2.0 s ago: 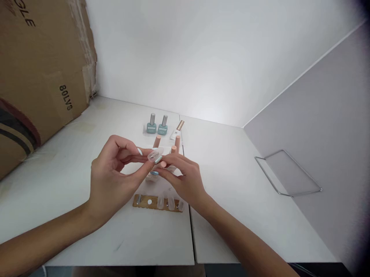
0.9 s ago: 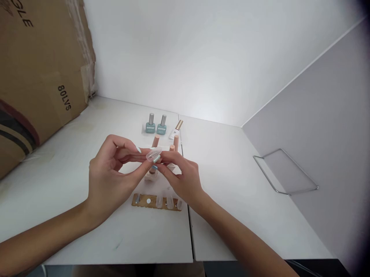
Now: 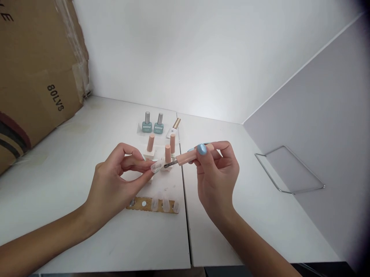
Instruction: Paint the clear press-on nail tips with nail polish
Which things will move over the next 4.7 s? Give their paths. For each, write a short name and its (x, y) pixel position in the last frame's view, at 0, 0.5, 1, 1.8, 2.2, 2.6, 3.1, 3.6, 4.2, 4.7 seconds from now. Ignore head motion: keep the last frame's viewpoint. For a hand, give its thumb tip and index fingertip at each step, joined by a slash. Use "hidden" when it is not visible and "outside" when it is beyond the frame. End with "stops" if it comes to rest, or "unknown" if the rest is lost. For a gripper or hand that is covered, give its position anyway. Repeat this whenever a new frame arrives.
clear press-on nail tip on a small metal holder: (157, 166) (161, 170) (161, 170) (162, 168) (162, 170) (163, 169) (163, 169) (163, 170) (160, 174) (159, 175)
pink nail polish cap with brush: (190, 156) (187, 160) (185, 162) (192, 159) (192, 157) (187, 161) (188, 161) (187, 164) (190, 158) (189, 157)
left hand: (153, 169)/(138, 165) (153, 172)/(142, 167) (153, 172)/(142, 167) (153, 172)/(142, 169) (150, 172)/(141, 169) (151, 171)/(142, 168) (151, 170)/(143, 168) (153, 173)/(143, 168) (156, 175)/(141, 169) (157, 176)/(142, 168)
right hand: (197, 142)/(206, 152) (190, 147)/(206, 157) (189, 150)/(206, 157) (195, 149)/(213, 157) (195, 149)/(213, 158) (191, 153)/(210, 160) (189, 153)/(209, 160) (192, 155)/(209, 161) (194, 149)/(211, 155) (194, 147)/(209, 155)

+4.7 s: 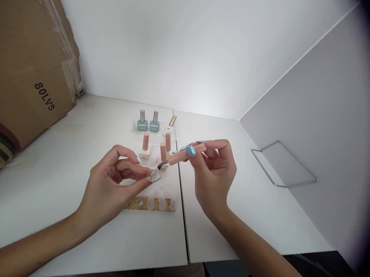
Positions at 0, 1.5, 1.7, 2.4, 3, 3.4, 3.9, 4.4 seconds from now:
pink nail polish cap with brush: (183, 155) (186, 157) (183, 165) (184, 160) (190, 152) (184, 155) (182, 156) (181, 160)
left hand: (152, 175)/(135, 168) (144, 175)/(134, 173) (145, 174)/(135, 171) (144, 176)/(135, 172) (146, 177)/(135, 171) stops
right hand: (187, 144)/(204, 152) (189, 147)/(207, 154) (186, 155)/(204, 160) (186, 150)/(204, 156) (195, 141)/(210, 149) (189, 144)/(204, 151) (186, 145)/(201, 150) (185, 148)/(201, 154)

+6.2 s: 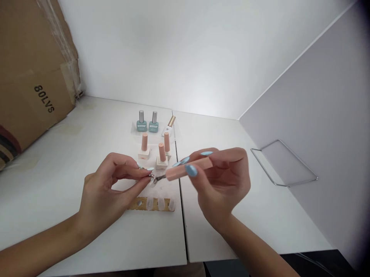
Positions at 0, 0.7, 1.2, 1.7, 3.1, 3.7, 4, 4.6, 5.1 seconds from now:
pink nail polish cap with brush: (186, 170) (179, 173) (180, 170) (180, 167) (184, 170) (180, 174) (191, 156) (187, 163) (190, 159)
right hand: (187, 162)/(208, 166) (176, 170)/(201, 168) (181, 164)/(203, 165) (185, 157)/(200, 162) (188, 158)/(205, 162) (182, 163)/(200, 166) (196, 144)/(211, 152) (190, 152)/(206, 158) (194, 149)/(212, 156)

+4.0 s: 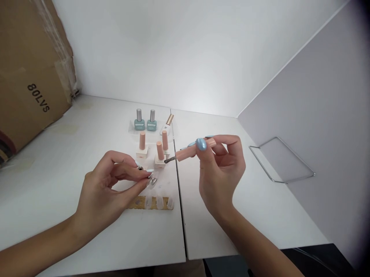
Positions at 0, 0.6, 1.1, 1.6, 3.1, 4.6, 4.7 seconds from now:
pink nail polish cap with brush: (191, 151) (187, 158) (190, 154) (188, 151) (187, 152) (184, 157) (185, 152)
left hand: (143, 177)/(133, 171) (144, 176)/(134, 170) (144, 177)/(133, 168) (150, 176)/(135, 165) (151, 176)/(136, 166) (156, 181)/(135, 164) (155, 183)/(134, 164)
right hand: (197, 139)/(211, 147) (190, 146)/(207, 152) (194, 143)/(212, 150) (193, 141)/(208, 146) (192, 138)/(206, 146) (187, 142)/(203, 149) (190, 139)/(205, 145)

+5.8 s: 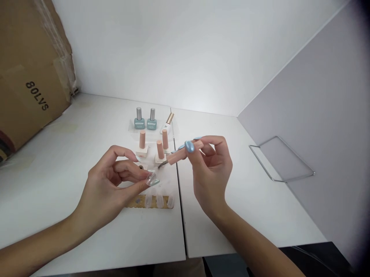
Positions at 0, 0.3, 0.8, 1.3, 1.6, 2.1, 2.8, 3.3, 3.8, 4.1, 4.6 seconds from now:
clear press-on nail tip on a small metal holder: (151, 176) (151, 176) (152, 178) (153, 179) (153, 176) (152, 179) (144, 174) (138, 168) (132, 169) (136, 169) (151, 173)
pink nail polish cap with brush: (182, 154) (181, 165) (186, 152) (182, 154) (178, 166) (180, 163) (191, 149) (190, 149) (191, 150) (192, 149) (177, 166)
left hand: (152, 177)/(133, 164) (151, 176)/(133, 163) (149, 176)/(133, 165) (147, 177)/(134, 166) (146, 176)/(134, 165) (145, 177)/(133, 168) (145, 174)/(136, 160) (145, 170)/(139, 171) (146, 169)/(136, 174) (146, 166)/(143, 163) (145, 170)/(145, 172)
right hand: (186, 140)/(201, 147) (186, 149)/(202, 153) (190, 138)/(205, 146) (185, 141)/(202, 148) (181, 154)/(198, 157) (183, 149)/(200, 154) (200, 135)/(212, 142) (199, 136)/(211, 143) (199, 137)/(211, 143) (199, 137)/(211, 143) (182, 155)/(198, 155)

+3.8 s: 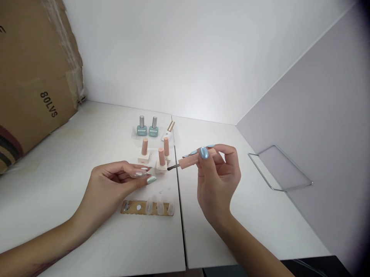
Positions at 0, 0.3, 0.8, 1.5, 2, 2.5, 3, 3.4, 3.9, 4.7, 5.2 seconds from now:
clear press-on nail tip on a small metal holder: (139, 175) (143, 176) (156, 179) (157, 180) (156, 181) stops
pink nail polish cap with brush: (193, 159) (194, 159) (181, 173) (181, 174) (183, 173) (188, 164) (188, 162) (188, 158) (187, 159) (180, 175) (181, 179)
left hand: (151, 176)/(142, 180) (151, 173)/(148, 170) (150, 177)/(151, 178) (150, 178)/(153, 181) (149, 179)/(152, 181) (152, 178)/(151, 180) (157, 179)/(153, 185) (157, 181)/(152, 185) (157, 181)/(151, 187) (157, 181)/(151, 188) (152, 179)/(151, 182)
right hand: (200, 148)/(210, 153) (200, 148)/(211, 153) (185, 164)/(199, 164) (186, 164)/(200, 166) (187, 163)/(201, 165) (194, 154)/(207, 159) (194, 151)/(204, 158) (194, 149)/(203, 156) (193, 150)/(202, 157) (187, 162)/(198, 164) (186, 170)/(200, 172)

